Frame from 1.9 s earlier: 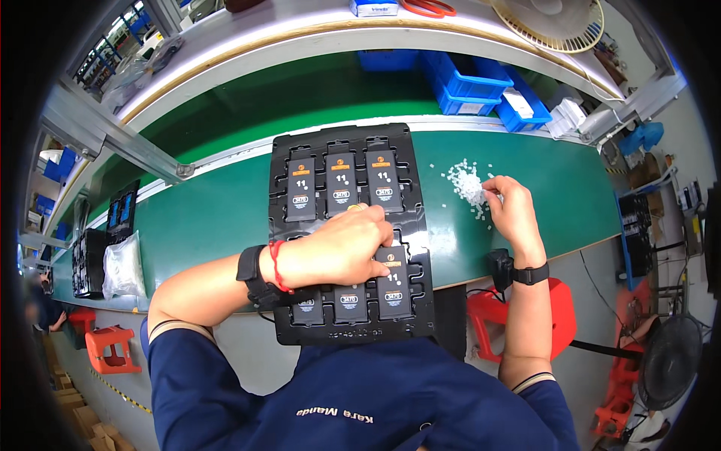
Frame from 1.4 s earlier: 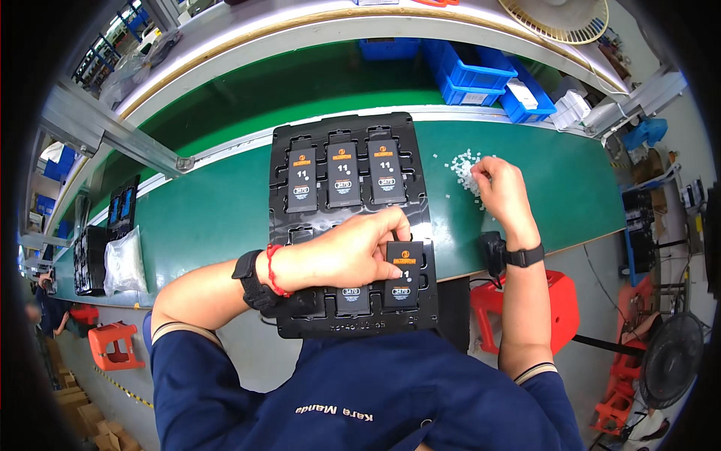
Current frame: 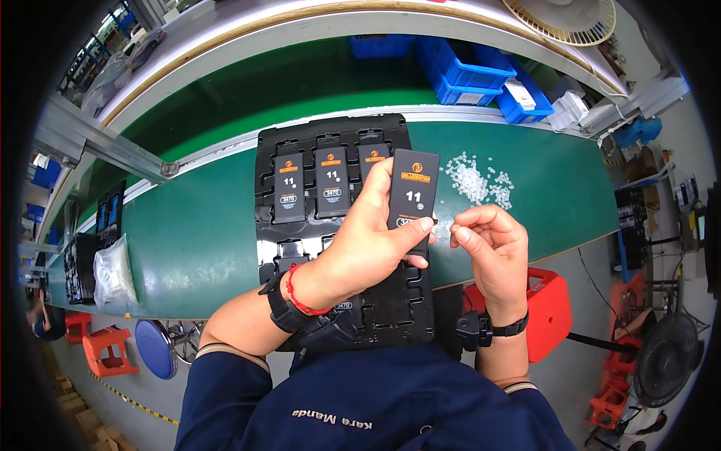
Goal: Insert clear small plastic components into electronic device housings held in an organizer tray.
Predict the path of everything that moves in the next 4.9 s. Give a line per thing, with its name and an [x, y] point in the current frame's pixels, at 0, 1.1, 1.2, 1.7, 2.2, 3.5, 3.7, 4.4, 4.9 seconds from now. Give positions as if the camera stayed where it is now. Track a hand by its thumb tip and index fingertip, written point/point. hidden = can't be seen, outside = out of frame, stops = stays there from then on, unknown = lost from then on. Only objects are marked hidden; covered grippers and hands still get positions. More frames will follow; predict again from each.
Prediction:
black phone battery with orange logo: [413, 196] [424, 205] [423, 204] [422, 205] [424, 209] [425, 210] [423, 208] [387, 287] [389, 284]
small clear plastic cap: [453, 224] [450, 224] [450, 227] [441, 231] [438, 234] [437, 235] [435, 234] hidden hidden
left hand: [435, 221]/[416, 164] [438, 236]/[431, 170] [437, 234]/[427, 168] [437, 231]/[428, 166] [435, 236]/[431, 172] [433, 236]/[424, 169] [430, 233]/[427, 173] [384, 295]/[388, 250] [386, 291]/[387, 241]
right hand: [460, 231]/[458, 220] [456, 232]/[458, 219] [457, 231]/[453, 220] [447, 236]/[453, 222] [445, 239]/[458, 228] [446, 238]/[454, 230] [445, 237]/[454, 225] [494, 168]/[495, 167] [503, 170]/[505, 170]

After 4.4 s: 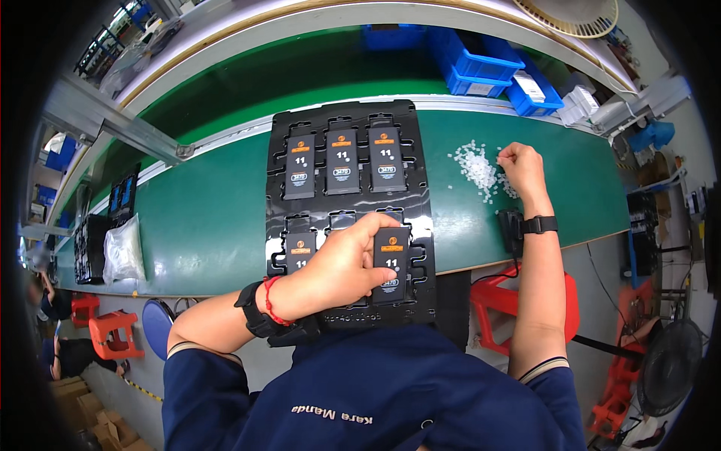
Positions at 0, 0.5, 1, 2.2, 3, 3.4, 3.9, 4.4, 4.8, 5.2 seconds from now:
black phone battery with orange logo: hidden hidden [349, 267] [398, 202] [401, 207] [408, 213] [401, 206] [397, 203] [362, 196] [344, 262]
small clear plastic cap: hidden [508, 162] [520, 178] [428, 224] [418, 228] [417, 235] [419, 231] [415, 228] hidden hidden
left hand: [389, 275]/[394, 231] [391, 272]/[393, 222] [333, 243]/[334, 226] [419, 219]/[406, 172] [413, 232]/[411, 176] [412, 237]/[415, 186] [412, 235]/[415, 181] [412, 229]/[409, 176] [376, 189]/[383, 162] [349, 263]/[344, 223]
right hand: [502, 159]/[503, 158] [511, 160]/[513, 160] [522, 182]/[523, 178] [436, 230]/[436, 216] [425, 232]/[435, 222] [425, 237]/[437, 230] [428, 232]/[435, 227] [423, 231]/[435, 225] [448, 218]/[454, 209] [476, 216]/[482, 213]

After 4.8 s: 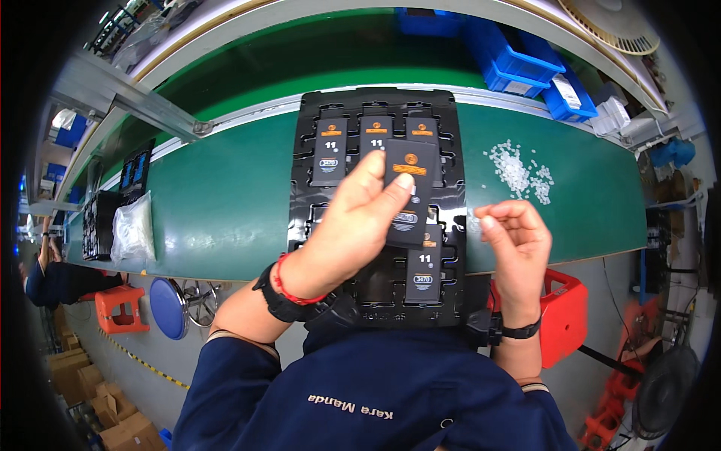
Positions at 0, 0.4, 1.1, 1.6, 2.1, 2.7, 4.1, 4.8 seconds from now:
black phone battery with orange logo: [408, 194] [376, 259] [374, 264] stops
black phone battery with orange logo: [328, 243] [328, 243] [328, 243] [324, 263] [426, 204] [425, 208] [433, 215] [435, 219]
small clear plastic cap: hidden hidden hidden [487, 185] [462, 224] [448, 229] [442, 236] [441, 237]
left hand: [418, 185]/[426, 156] [377, 258]/[375, 214] [332, 252]/[331, 221] [321, 259]/[321, 221] [431, 201]/[433, 176] [444, 232]/[427, 173] [434, 240]/[438, 182] [432, 239]/[440, 182]
right hand: [485, 221]/[492, 213] [511, 221]/[516, 219] [499, 195]/[500, 191] [491, 189]/[494, 187] [471, 229]/[470, 218] [456, 234]/[459, 219] [451, 239]/[464, 235] [449, 240]/[466, 242]

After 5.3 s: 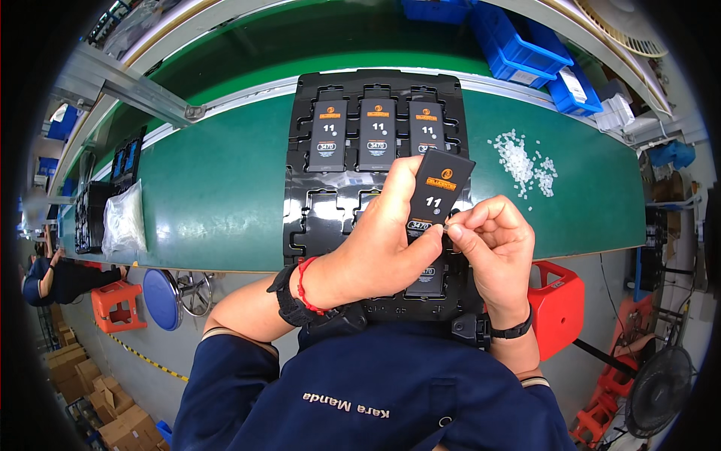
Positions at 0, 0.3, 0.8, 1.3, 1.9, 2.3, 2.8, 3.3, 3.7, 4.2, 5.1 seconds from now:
black phone battery with orange logo: [427, 274] [427, 274] [427, 274] [427, 274] [427, 274] [427, 274] [433, 202] hidden hidden hidden hidden
black phone battery with orange logo: [373, 256] [373, 256] [373, 256] [373, 256] [373, 256] [373, 256] [363, 195] hidden hidden hidden hidden
black phone battery with orange logo: [435, 202] [438, 206] [318, 204] [327, 249] [330, 248] [330, 248] [308, 193] hidden hidden hidden hidden
black plastic six-slot battery tray: [377, 187] [377, 187] [377, 187] [377, 187] [377, 183] [373, 187] [356, 116] [289, 51] [295, 46] [297, 35] [297, 35]
black phone battery with orange logo: hidden hidden hidden hidden hidden hidden hidden [340, 141] [340, 141] [340, 141] [321, 122]
left hand: [435, 229]/[442, 163] [435, 229]/[447, 166] [326, 194]/[318, 153] [325, 248]/[312, 202] [308, 239]/[290, 205] [306, 241]/[294, 211] [285, 212]/[270, 145] [242, 71]/[238, 51] [261, 50]/[261, 37] [273, 53]/[267, 51] [329, 105]/[344, 100]
right hand: [455, 230]/[471, 223] [453, 230]/[471, 227] [500, 216]/[508, 209] [480, 224]/[487, 221] [470, 231]/[479, 205] [469, 245]/[482, 200] [474, 193]/[485, 138] [516, 219]/[514, 194] [531, 237]/[531, 225] [526, 239]/[525, 229] [495, 142]/[493, 141]

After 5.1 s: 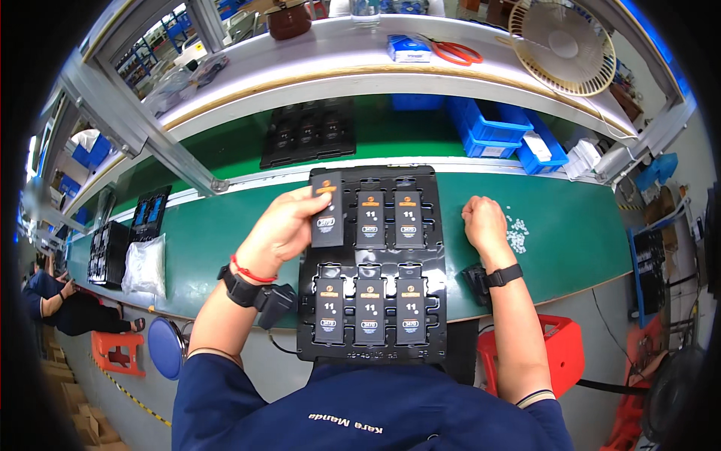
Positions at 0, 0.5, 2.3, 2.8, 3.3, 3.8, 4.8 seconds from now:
black phone battery with orange logo: [327, 209] [410, 239] [416, 249] [366, 213] [334, 213] [334, 220] hidden
small clear plastic cap: hidden [451, 256] [428, 270] hidden hidden hidden hidden
left hand: [333, 196]/[344, 191] [425, 255]/[419, 223] [423, 272]/[423, 229] [367, 209]/[369, 193] [327, 218]/[319, 192] [333, 216]/[330, 192] [373, 209]/[366, 188]
right hand: [470, 214]/[469, 214] [457, 258]/[453, 249] [435, 271]/[444, 265] [461, 265]/[466, 257] [481, 272]/[486, 268] [489, 276]/[494, 272] [498, 260]/[500, 257]

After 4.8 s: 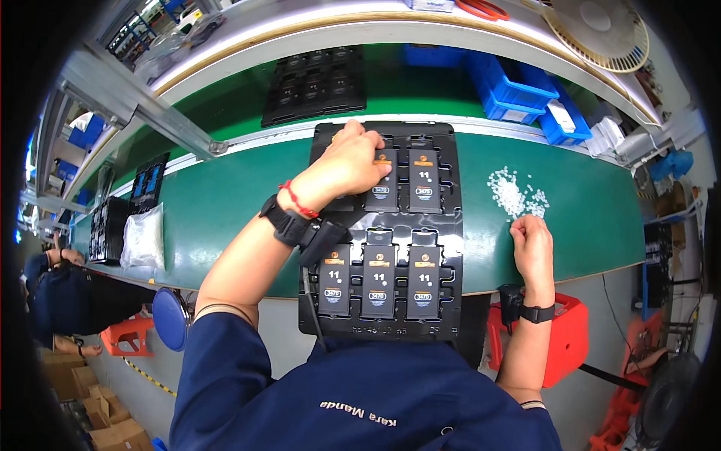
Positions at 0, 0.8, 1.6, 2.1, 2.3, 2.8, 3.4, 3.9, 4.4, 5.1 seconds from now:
black phone battery with orange logo: [383, 179] [435, 216] [435, 213] [433, 213] [433, 214] [423, 201] [380, 172] [379, 178] hidden hidden
small clear plastic cap: hidden [461, 231] [448, 234] [446, 238] [444, 238] hidden hidden hidden hidden hidden
left hand: [384, 168]/[377, 145] [448, 219]/[448, 198] [442, 235]/[445, 185] [440, 237]/[440, 186] [439, 237]/[439, 188] [425, 202]/[425, 178] [383, 177]/[366, 147] [377, 196]/[370, 146] [415, 178]/[415, 148] [430, 159]/[440, 165]
right hand: [516, 231]/[519, 228] [469, 232]/[469, 220] [454, 238]/[461, 229] [453, 242]/[458, 234] [451, 243]/[458, 235] [467, 231]/[471, 221] [483, 241]/[487, 236] [488, 246]/[492, 242] [526, 230]/[528, 227] [513, 217]/[515, 217]

